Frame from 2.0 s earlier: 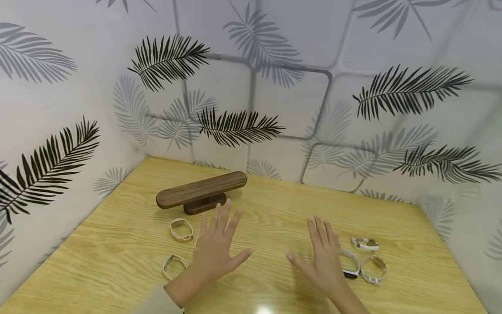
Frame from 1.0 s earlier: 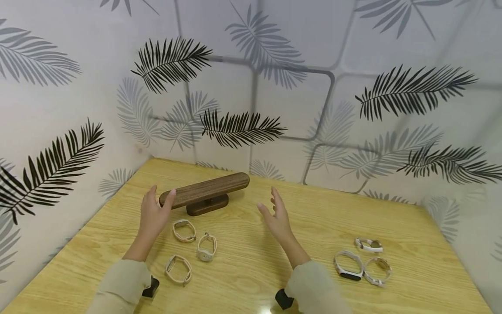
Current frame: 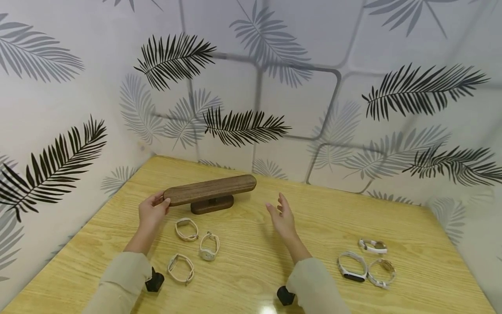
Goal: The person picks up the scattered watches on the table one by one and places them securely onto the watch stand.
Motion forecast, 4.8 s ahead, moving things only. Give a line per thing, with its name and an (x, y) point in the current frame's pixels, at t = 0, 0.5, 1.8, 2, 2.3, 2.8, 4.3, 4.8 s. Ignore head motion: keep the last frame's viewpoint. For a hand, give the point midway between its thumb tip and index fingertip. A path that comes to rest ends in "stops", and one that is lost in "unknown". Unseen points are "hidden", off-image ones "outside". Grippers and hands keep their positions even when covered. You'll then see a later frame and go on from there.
wooden T-bar watch stand: (210, 190) (219, 193) (231, 197) (236, 199) (245, 202) (255, 204) (287, 219) (293, 224)
left hand: (175, 192) (183, 187) (194, 191) (199, 192) (207, 193) (216, 195) (246, 206) (250, 208)
right hand: (273, 195) (270, 191) (274, 193) (279, 195) (287, 197) (298, 201) (332, 220) (339, 225)

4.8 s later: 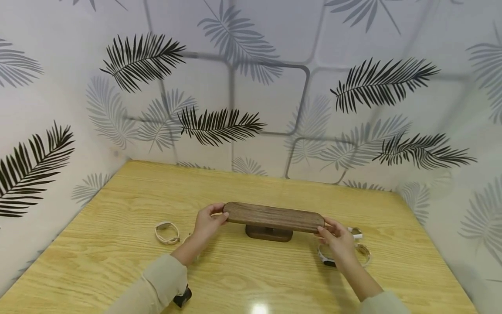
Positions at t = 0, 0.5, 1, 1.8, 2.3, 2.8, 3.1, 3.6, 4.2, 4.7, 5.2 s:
white fitness band with black screen: (326, 256) (326, 256) (326, 256) (326, 256) (325, 251) (326, 251) (326, 251) (329, 243) (329, 232) (321, 226) (310, 221)
left hand: (230, 206) (244, 201) (249, 209) stops
right hand: (316, 216) (317, 216) (330, 227) (335, 239) (327, 233) (325, 246) (325, 249) (326, 241) (325, 229) (315, 219) (306, 215)

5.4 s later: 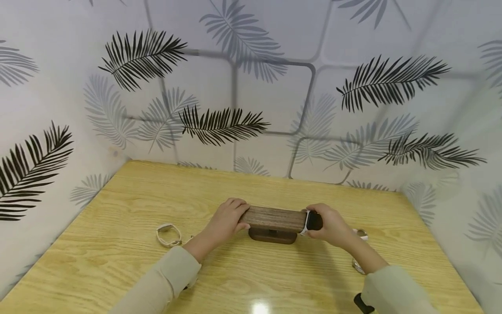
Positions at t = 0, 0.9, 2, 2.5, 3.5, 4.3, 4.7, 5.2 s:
white fitness band with black screen: (307, 222) (286, 221) stops
round watch with white dial and white strap: (360, 266) (360, 266) (360, 266) (360, 266) (365, 252) (339, 231) (335, 227) (332, 223)
right hand: (304, 215) (284, 214) (344, 220) (368, 244) (355, 233) (330, 213) (327, 214) (324, 211)

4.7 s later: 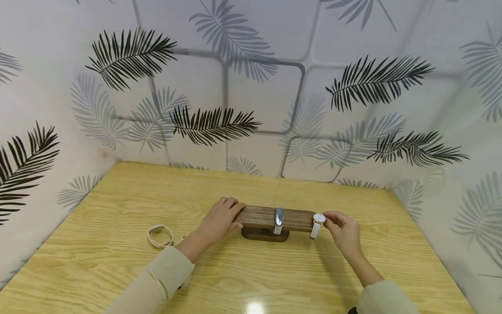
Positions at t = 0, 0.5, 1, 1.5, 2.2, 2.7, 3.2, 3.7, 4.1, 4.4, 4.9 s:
round watch with white dial and white strap: (318, 223) (316, 221) (316, 222) (315, 222) (315, 222) (315, 221) (307, 220) (305, 221) (295, 220) (294, 219) (288, 219)
right hand: (319, 212) (315, 209) (311, 217) (310, 218) (308, 218) (307, 217) (300, 217) (298, 216) (289, 216) (287, 216) (282, 215)

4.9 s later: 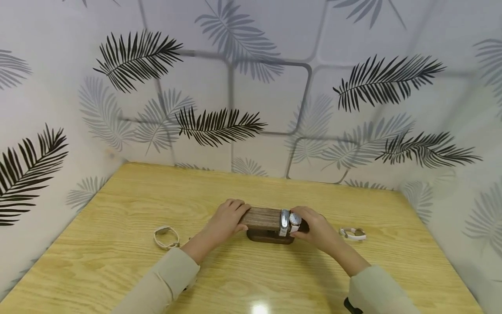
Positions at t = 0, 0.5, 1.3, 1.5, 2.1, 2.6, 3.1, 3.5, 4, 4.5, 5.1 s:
right hand: (288, 217) (289, 217) (321, 216) (334, 214) (352, 223) (351, 225) (348, 227) (347, 228) (346, 229) (344, 230) (336, 226)

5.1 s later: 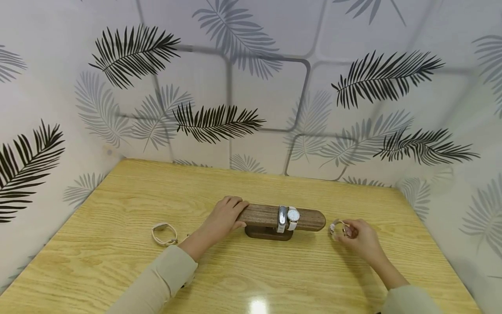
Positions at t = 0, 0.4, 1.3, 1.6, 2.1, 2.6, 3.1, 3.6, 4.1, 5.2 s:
rose-gold watch with white strap: (340, 229) (335, 225) (327, 219) (324, 219) (323, 222) (322, 221) (322, 220) (316, 219) (316, 220) (308, 219)
right hand: (334, 223) (327, 220) (315, 215) (313, 214) (318, 214) (317, 215) (316, 214) (311, 212) (310, 215) (302, 215)

